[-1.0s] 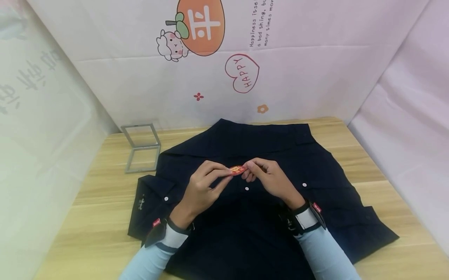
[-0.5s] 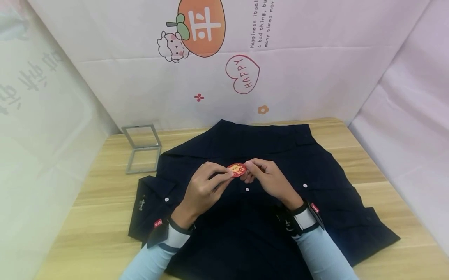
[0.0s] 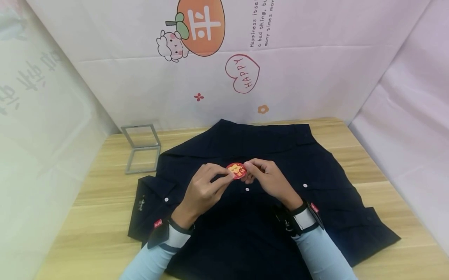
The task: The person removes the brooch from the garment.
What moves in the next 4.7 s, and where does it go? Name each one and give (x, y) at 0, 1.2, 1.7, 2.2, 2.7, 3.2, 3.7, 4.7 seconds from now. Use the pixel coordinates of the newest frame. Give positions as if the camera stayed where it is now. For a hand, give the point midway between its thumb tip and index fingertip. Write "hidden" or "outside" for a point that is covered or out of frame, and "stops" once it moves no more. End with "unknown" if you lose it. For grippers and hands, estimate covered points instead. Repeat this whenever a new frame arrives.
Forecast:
round red brooch with yellow star: (236, 170) (240, 168) (238, 162) (232, 162) (231, 162) (229, 162) (206, 160) (162, 165)
left hand: (237, 178) (235, 180) (227, 166) (226, 163) (228, 164) (227, 165) (205, 164) (160, 169)
right hand: (249, 168) (250, 166) (250, 161) (244, 161) (243, 160) (241, 161) (238, 160) (199, 161)

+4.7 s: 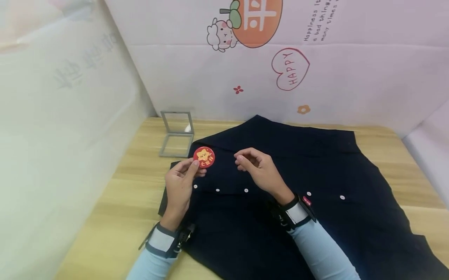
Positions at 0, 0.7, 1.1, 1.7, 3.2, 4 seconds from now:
round red brooch with yellow star: (204, 157) (184, 145) (171, 134) (171, 133) (177, 145) (178, 145)
left hand: (202, 161) (183, 149) (172, 137) (172, 135) (177, 146) (178, 148)
right hand: (242, 157) (209, 157) (201, 159) (192, 164) (196, 170) (198, 170)

